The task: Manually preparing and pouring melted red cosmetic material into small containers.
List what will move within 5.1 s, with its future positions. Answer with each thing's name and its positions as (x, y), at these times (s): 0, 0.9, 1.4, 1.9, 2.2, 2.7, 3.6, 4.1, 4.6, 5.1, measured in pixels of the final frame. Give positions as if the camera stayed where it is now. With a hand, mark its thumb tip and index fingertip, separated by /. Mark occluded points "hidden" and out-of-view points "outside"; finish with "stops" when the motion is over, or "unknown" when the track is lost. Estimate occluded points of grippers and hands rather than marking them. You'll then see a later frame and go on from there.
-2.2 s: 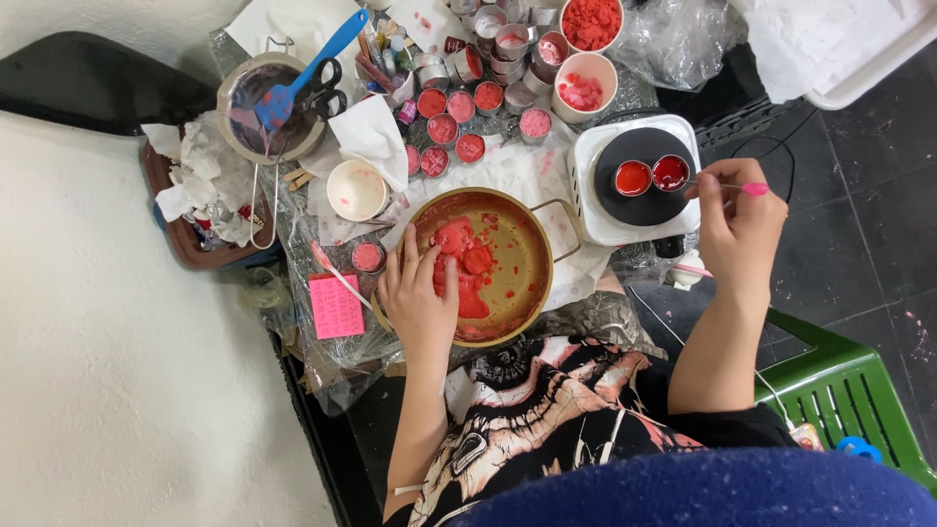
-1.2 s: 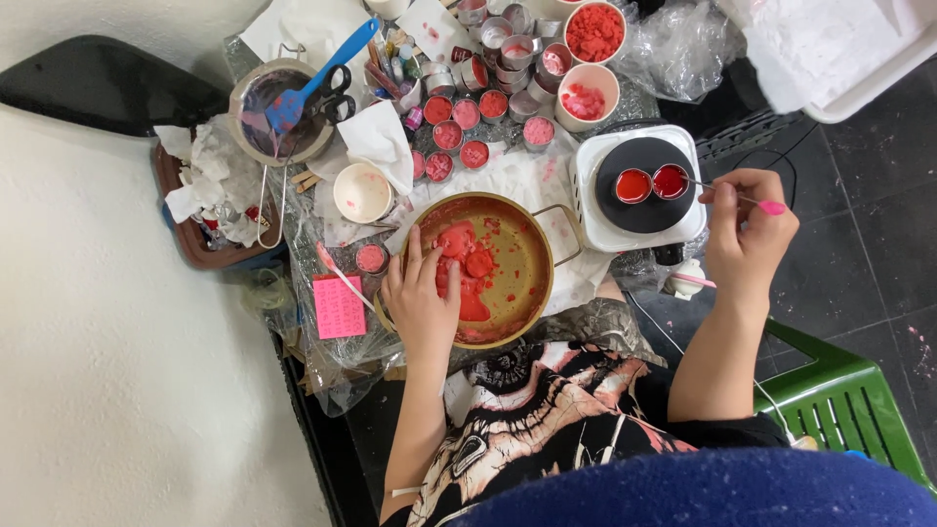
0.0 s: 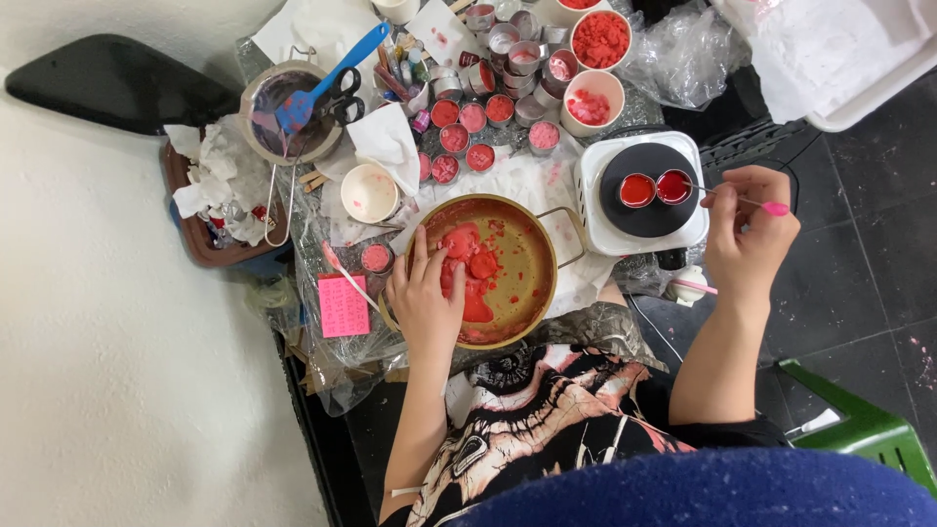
pink-handled thin metal spatula: (738, 199) (726, 200) (723, 201) (730, 202) (699, 209) (688, 208) (684, 240) (530, 267) stops
left hand: (458, 266)/(441, 253) (460, 269)/(442, 255) (460, 269)/(442, 254) (460, 269)/(442, 254) (461, 268)/(443, 253) (462, 268)/(444, 254) (454, 268)/(445, 252) (493, 288)/(474, 254) (487, 280)/(474, 250) (483, 275)/(477, 255)
right hand: (730, 184)/(730, 184) (716, 187)/(714, 186) (709, 191)/(708, 189) (717, 188)/(716, 188) (681, 195)/(684, 189) (675, 197)/(675, 189) (660, 214)/(670, 212) (521, 268)/(526, 256) stops

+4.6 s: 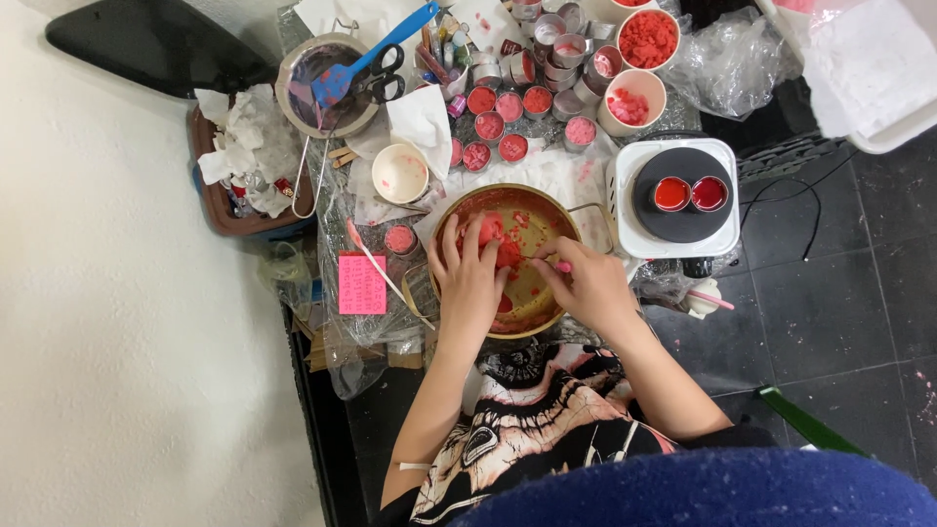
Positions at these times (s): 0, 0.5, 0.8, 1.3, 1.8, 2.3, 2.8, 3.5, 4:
left hand: (506, 273)/(495, 241) (502, 267)/(498, 247) (502, 267)/(499, 251) (489, 270)/(482, 257) stops

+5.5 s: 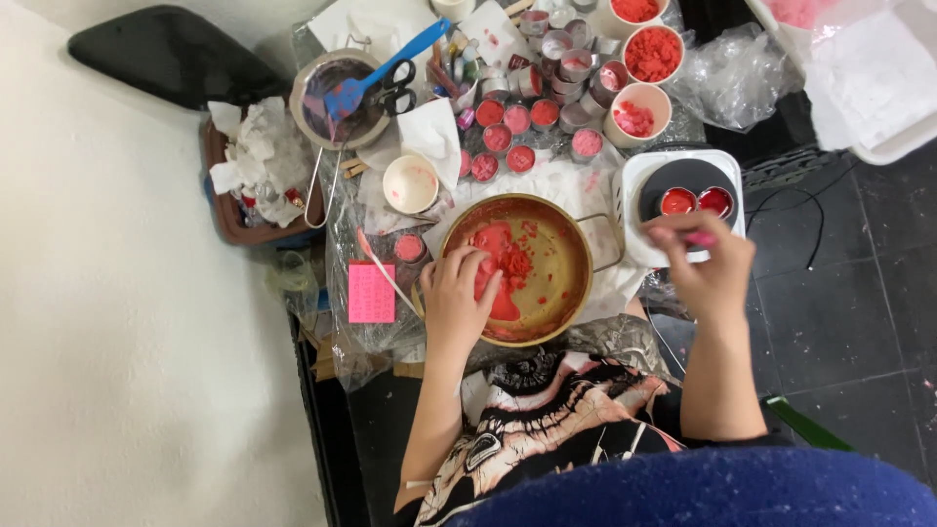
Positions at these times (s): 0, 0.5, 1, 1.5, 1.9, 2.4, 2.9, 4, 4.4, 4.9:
pink-handled thin metal spatula: (679, 234) (716, 214) (716, 216) (750, 215) (749, 214) (748, 215) (754, 213) (714, 222) (726, 224) (550, 279)
right hand: (656, 224)/(661, 224) (705, 201)/(713, 208) (707, 205)/(714, 212) (743, 204)/(747, 217) (742, 203)/(748, 215) (742, 204)/(751, 212) (747, 204)/(753, 213) (699, 210)/(709, 211) (717, 209)/(721, 216) (547, 283)/(555, 277)

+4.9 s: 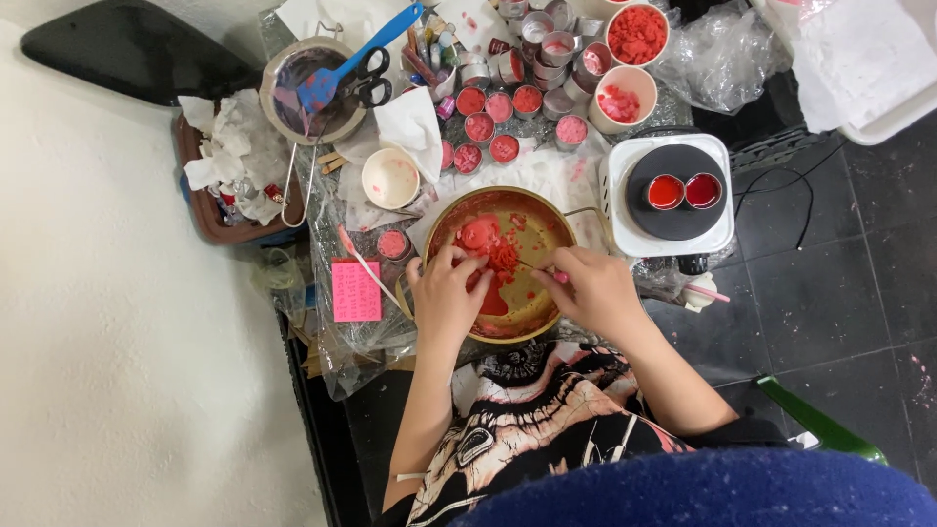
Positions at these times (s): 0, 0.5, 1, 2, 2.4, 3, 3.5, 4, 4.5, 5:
pink-handled thin metal spatula: (542, 271) (523, 276) (525, 271) (526, 267) (530, 275) (532, 273) (526, 275) (520, 273) (532, 265) (524, 271)
right hand: (539, 275)/(547, 269) (518, 278)/(523, 272) (518, 270)/(528, 265) (520, 268)/(521, 259) (526, 278)/(530, 270) (533, 278)/(533, 270) (524, 278)/(524, 268) (521, 280)/(520, 270) (530, 271)/(536, 261) (520, 275)/(526, 263)

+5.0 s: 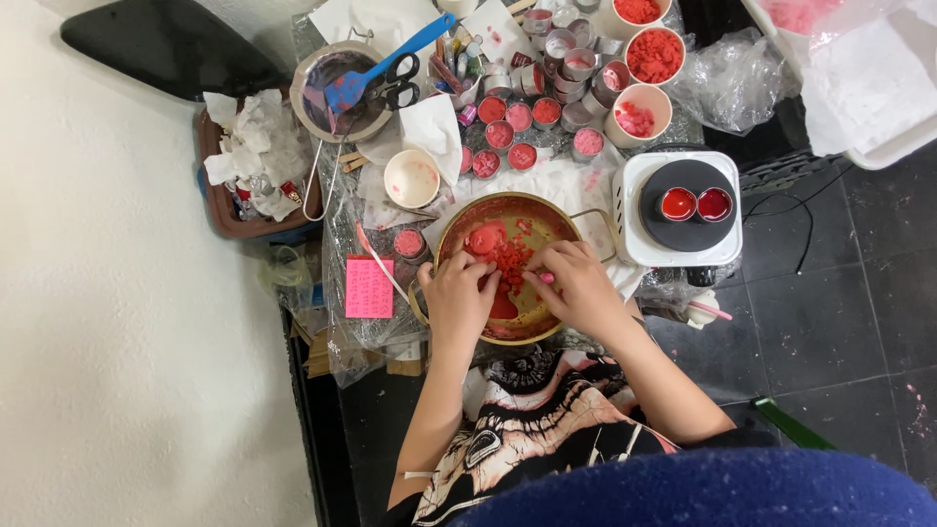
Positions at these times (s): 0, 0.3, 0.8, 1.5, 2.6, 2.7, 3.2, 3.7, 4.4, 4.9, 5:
pink-handled thin metal spatula: (534, 275) (534, 273) (531, 274) (531, 274) (718, 219) (733, 221) (757, 221) (758, 219) (712, 218) (761, 218) (763, 220)
right hand: (530, 280)/(536, 268) (527, 276)/(535, 268) (525, 278)/(533, 270) (525, 279)/(528, 268) (710, 214)/(706, 214) (723, 214)/(717, 216) (748, 216)/(743, 220) (748, 216)/(741, 220) (700, 214)/(698, 212) (752, 216)/(745, 218) (753, 216)/(745, 218)

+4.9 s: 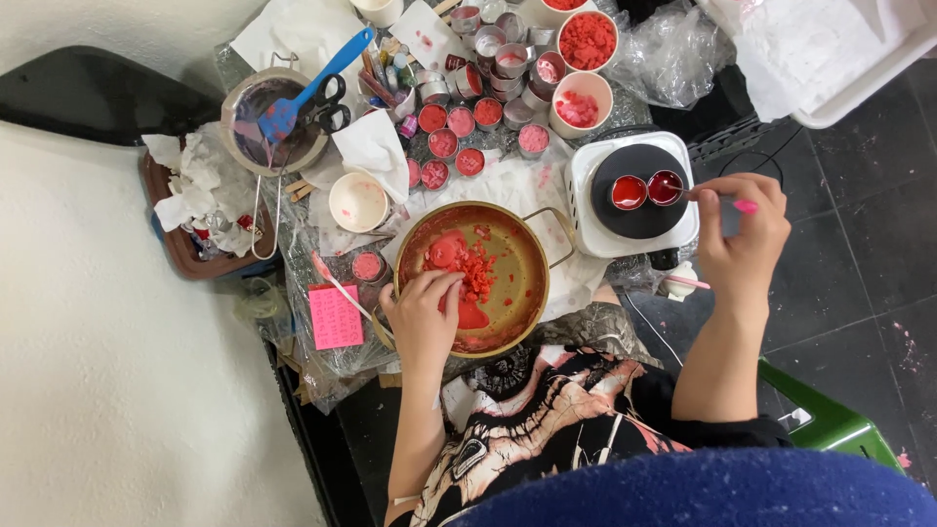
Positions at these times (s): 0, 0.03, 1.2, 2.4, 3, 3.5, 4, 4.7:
pink-handled thin metal spatula: (716, 198) (718, 199) (719, 199) (725, 201) (488, 268) stops
left hand: (456, 284)/(458, 276) (455, 284)/(457, 276) (456, 283)/(455, 280) (459, 284)/(446, 280) (443, 300)/(440, 281) (456, 294)/(433, 266) (462, 297)/(444, 267) (470, 289)/(445, 264)
right hand: (706, 196)/(700, 199) (708, 196)/(701, 199) (712, 197)/(704, 201) (718, 192)/(715, 197) (481, 275)/(479, 261) stops

